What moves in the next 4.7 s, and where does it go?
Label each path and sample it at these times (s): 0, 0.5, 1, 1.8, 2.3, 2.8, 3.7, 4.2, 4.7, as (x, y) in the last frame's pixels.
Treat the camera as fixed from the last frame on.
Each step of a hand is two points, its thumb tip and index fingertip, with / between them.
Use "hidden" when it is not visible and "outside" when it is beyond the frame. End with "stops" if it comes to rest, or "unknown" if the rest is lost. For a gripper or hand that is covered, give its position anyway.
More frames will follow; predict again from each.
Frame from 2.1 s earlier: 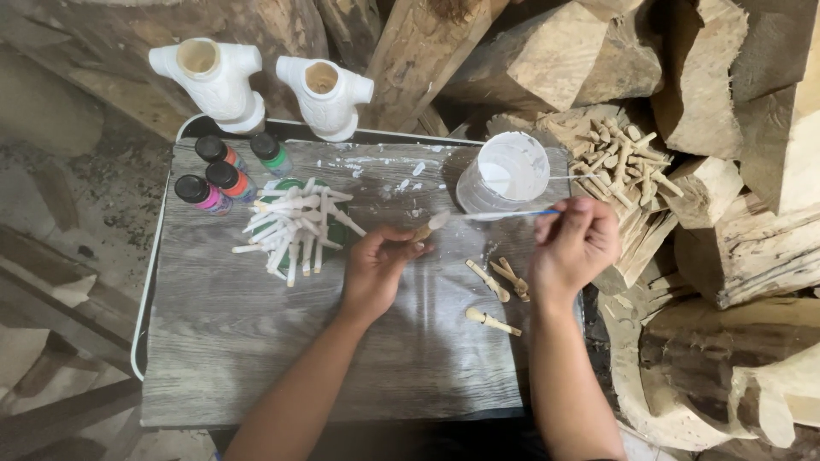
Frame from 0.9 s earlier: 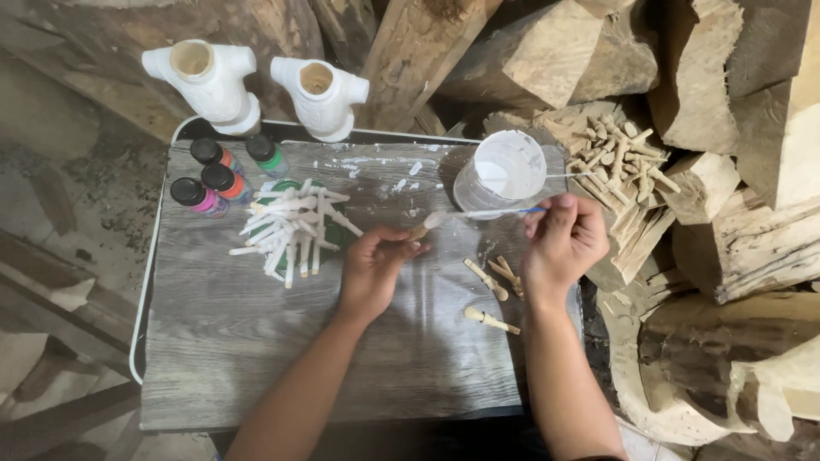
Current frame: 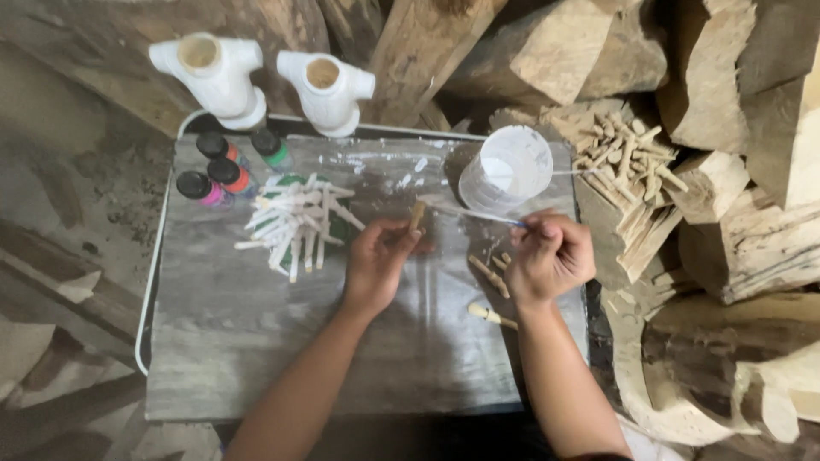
thin paintbrush with blue handle: (487, 216) (479, 218) (466, 234) (463, 239) (478, 228) (473, 231) (479, 219) (478, 222) (485, 210)
left hand: (421, 234)/(413, 225) (417, 232)/(410, 223) (420, 232)/(411, 224) (418, 232)/(411, 224) (421, 234)/(414, 223) (415, 231)/(408, 223) (409, 229)/(408, 223) stops
right hand: (560, 226)/(538, 230) (532, 252)/(523, 246) (486, 264)/(484, 257) (474, 266)/(474, 258) (508, 259)/(503, 251) (505, 268)/(498, 260) (527, 257)/(517, 248) (529, 251)/(517, 249) (549, 241)/(534, 240)

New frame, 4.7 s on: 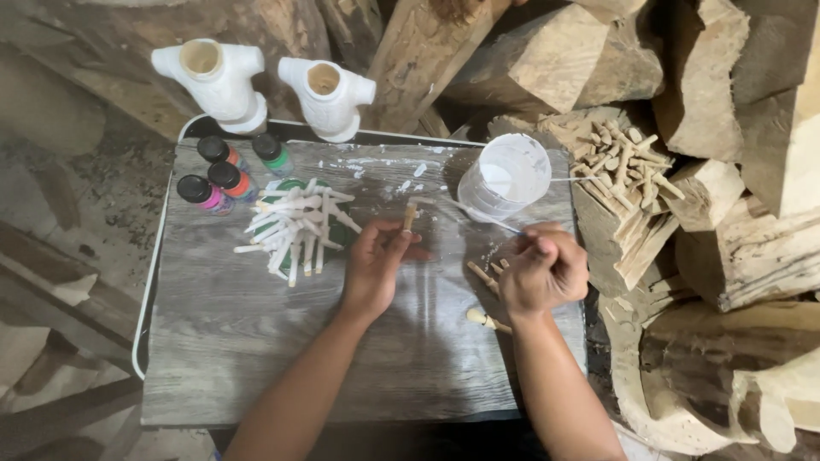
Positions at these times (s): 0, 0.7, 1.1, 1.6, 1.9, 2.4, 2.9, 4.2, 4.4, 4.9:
thin paintbrush with blue handle: (484, 216) (482, 218) (480, 222) (482, 228) (485, 219) (480, 216) (468, 216) (463, 217) (461, 220) (470, 220)
right hand: (547, 247)/(532, 245) (547, 246)/(530, 245) (542, 249)/(527, 246) (536, 248)/(521, 246) (567, 233)/(544, 236) (561, 229)/(541, 233) (544, 230)/(526, 231) (530, 238)/(514, 237) (517, 242)/(503, 240) (523, 252)/(509, 245)

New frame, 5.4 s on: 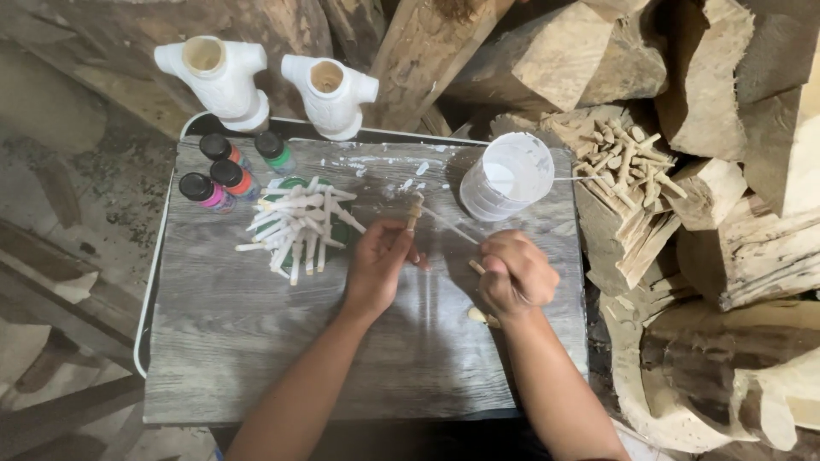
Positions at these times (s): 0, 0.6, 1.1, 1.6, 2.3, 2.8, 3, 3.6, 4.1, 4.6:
thin paintbrush with blue handle: (464, 234) (466, 239) (459, 236) (467, 231) (474, 229) (460, 209) (471, 199) (466, 225) (459, 221) (461, 216)
small carved wooden figurine arm: (414, 215) (414, 217) (416, 216) (415, 217) (417, 225) (407, 217) (392, 208) (395, 204) (400, 208) (400, 208)
left hand: (410, 234)/(411, 228) (417, 235)/(415, 228) (418, 236)/(416, 230) (419, 236)/(415, 229) (418, 236)/(414, 223) (413, 232)/(411, 225) (417, 232)/(400, 207) (395, 224)/(396, 209) (399, 227)/(401, 213) (398, 224)/(402, 212)
right hand: (485, 260)/(482, 254) (482, 276)/(482, 264) (471, 263)/(474, 260) (483, 267)/(482, 258) (508, 205)/(525, 213) (512, 211)/(496, 210) (517, 210)/(505, 204) (506, 235)/(482, 229) (490, 227)/(474, 224) (491, 227)/(474, 221)

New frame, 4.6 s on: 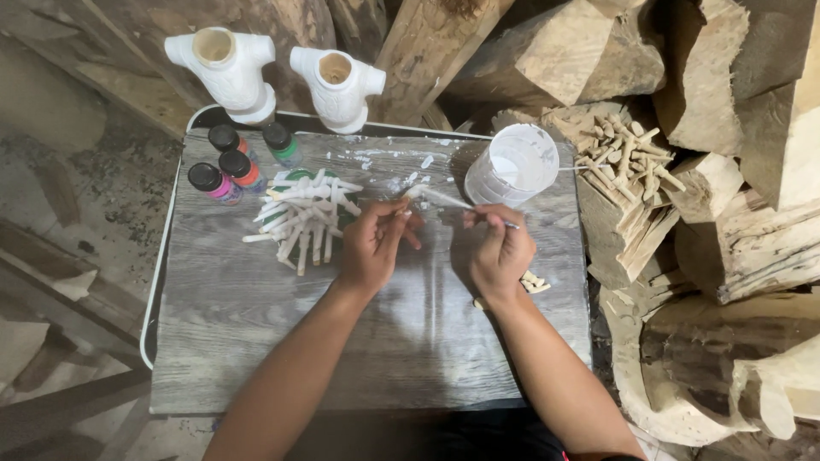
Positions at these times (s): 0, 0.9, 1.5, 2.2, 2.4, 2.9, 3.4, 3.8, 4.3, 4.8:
right hand: (497, 216)/(479, 211) (490, 223)/(474, 218) (484, 232)/(468, 223) (486, 225)/(471, 219) (503, 217)/(486, 210) (492, 215)/(474, 210) (509, 213)/(490, 206) (501, 223)/(482, 218) (494, 219)/(476, 216) (508, 226)/(486, 219)

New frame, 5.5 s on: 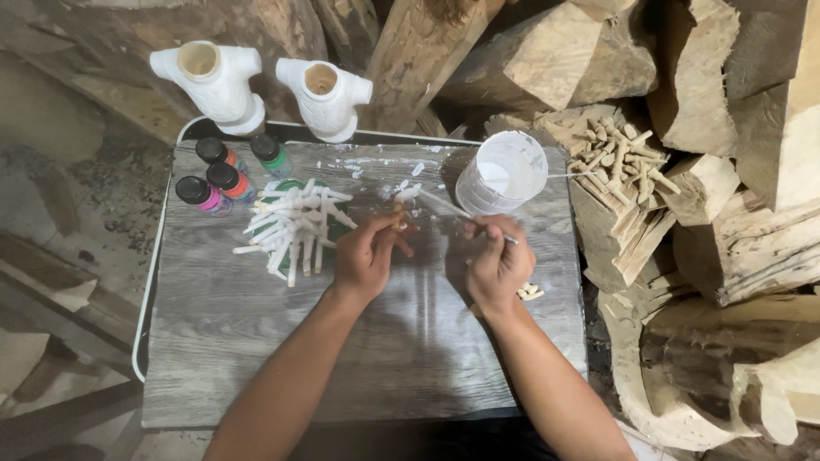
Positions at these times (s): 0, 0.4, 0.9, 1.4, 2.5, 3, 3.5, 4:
thin paintbrush with blue handle: (468, 216) (453, 223) (465, 215) (567, 194) (549, 206) (461, 213) (457, 226) (463, 222)
right hand: (494, 227)/(476, 222) (477, 238)/(461, 231) (490, 222)/(472, 222) (620, 221)/(597, 210) (611, 237)/(590, 227) (502, 217)/(486, 217) (498, 234)/(485, 231) (498, 236)/(481, 231)

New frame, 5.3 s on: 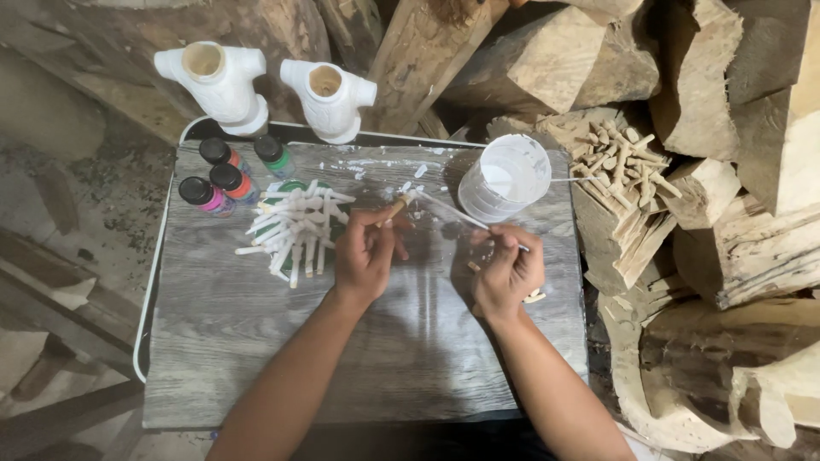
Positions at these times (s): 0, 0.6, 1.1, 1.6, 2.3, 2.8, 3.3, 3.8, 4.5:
left hand: (387, 225)/(392, 212) (388, 224)/(395, 214) (388, 224)/(395, 213) (389, 226)/(397, 214) (392, 226)/(402, 215) (393, 226)/(402, 217) (395, 228)/(402, 221) stops
right hand: (519, 237)/(498, 231) (511, 246)/(492, 241) (509, 242)/(490, 237) (509, 247)/(490, 240) (532, 224)/(516, 224) (529, 227)/(515, 227) (536, 219)/(519, 220) stops

